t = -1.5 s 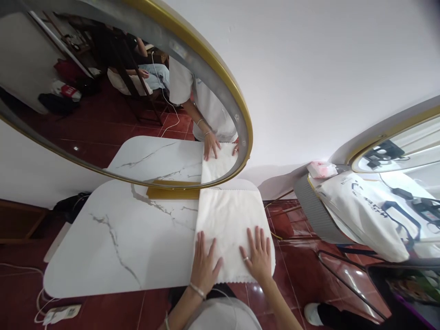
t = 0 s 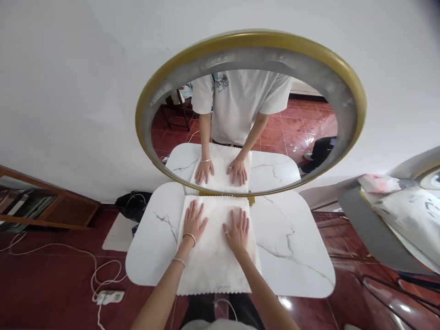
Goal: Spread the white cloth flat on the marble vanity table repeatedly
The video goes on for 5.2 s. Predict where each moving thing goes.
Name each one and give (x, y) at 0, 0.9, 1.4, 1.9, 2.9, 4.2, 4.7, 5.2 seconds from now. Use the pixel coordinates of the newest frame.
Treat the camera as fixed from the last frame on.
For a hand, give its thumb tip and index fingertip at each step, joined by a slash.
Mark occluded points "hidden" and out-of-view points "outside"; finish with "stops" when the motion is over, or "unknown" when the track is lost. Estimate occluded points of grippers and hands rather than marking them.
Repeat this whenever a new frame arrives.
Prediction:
white cloth: (217, 243) (220, 245) (178, 242) (182, 221) (173, 241) (200, 245) (224, 240) (264, 249)
left hand: (206, 217)/(203, 204) (209, 250)/(208, 231) (170, 237)/(169, 222) (180, 200)/(177, 188) (157, 260)/(154, 244) (174, 270)/(178, 259) (196, 236)/(202, 230) (231, 281)/(277, 252)
right hand: (226, 224)/(233, 210) (228, 224)/(240, 211) (186, 221)/(191, 206) (185, 200)/(192, 188) (170, 269)/(167, 249) (202, 282)/(198, 263) unknown

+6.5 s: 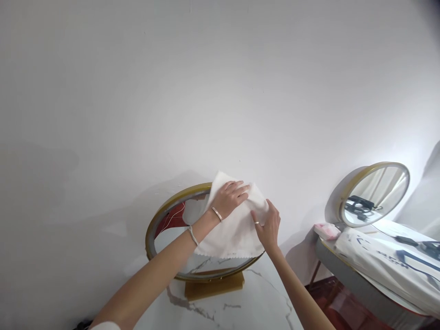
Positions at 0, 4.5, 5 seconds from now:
white cloth: (232, 220) hidden (260, 237)

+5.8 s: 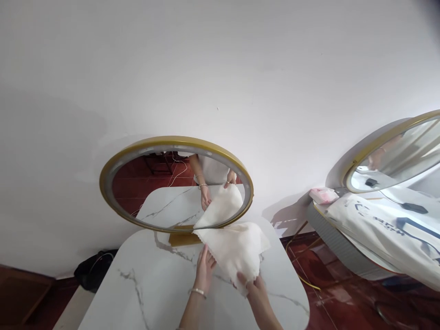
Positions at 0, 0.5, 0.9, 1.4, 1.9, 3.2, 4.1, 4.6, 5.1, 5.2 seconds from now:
white cloth: (235, 249) (230, 276) (210, 324) outside (261, 288) (248, 257) (253, 250) (260, 281) (254, 259) (254, 268)
left hand: (207, 244)/(210, 243) (195, 276)/(191, 267) outside/(170, 313) (209, 279)/(209, 275) (222, 240)/(226, 236) unknown
right hand: (241, 271)/(239, 266) (258, 308)/(261, 292) outside (305, 284)/(307, 290) (277, 233)/(278, 234) (243, 228)/(243, 218) (264, 249)/(261, 237) (274, 298)/(272, 273) (264, 268)/(264, 250) (264, 279)/(264, 259)

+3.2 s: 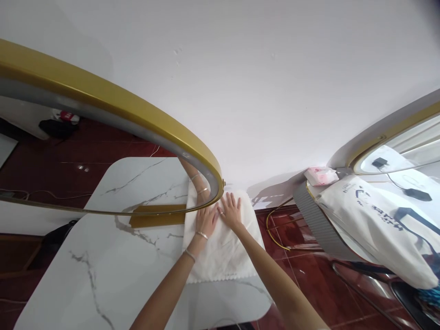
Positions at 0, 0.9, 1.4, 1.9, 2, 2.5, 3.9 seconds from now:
white cloth: (220, 238) (226, 233) (226, 265) (224, 243) (222, 252) (202, 275) (156, 271)
right hand: (219, 209)/(221, 198) (238, 232)/(237, 220) (239, 280)/(241, 261) (235, 251)/(237, 235) (232, 262)/(234, 246) (209, 250)/(216, 235) (166, 250)/(175, 231)

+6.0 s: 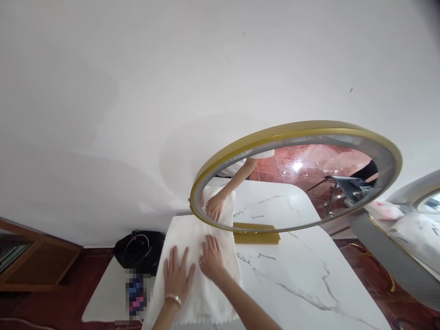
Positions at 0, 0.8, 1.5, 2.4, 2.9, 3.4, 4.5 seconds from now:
white cloth: (198, 267) (193, 296) (253, 279) (313, 323) (379, 168) (332, 186) (321, 189)
left hand: (190, 266)/(187, 249) outside/(177, 306) (227, 270)/(226, 260) outside/(382, 313) (351, 119)/(321, 102) (372, 160)/(382, 157) (374, 162)/(387, 157)
right hand: (201, 260)/(202, 245) (193, 320)/(186, 297) (256, 293)/(250, 272) outside/(284, 299) outside/(439, 144) (386, 180)/(384, 163) (363, 180)/(387, 163)

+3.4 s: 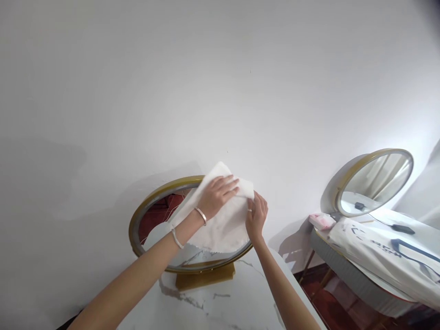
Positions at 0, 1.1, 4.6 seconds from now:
white cloth: (220, 213) (218, 216) (248, 289)
left hand: (230, 193)/(238, 190) (235, 194)/(243, 190) (215, 287)/(205, 283)
right hand: (251, 203)/(249, 192) (246, 204)/(254, 191) (280, 302)/(280, 300)

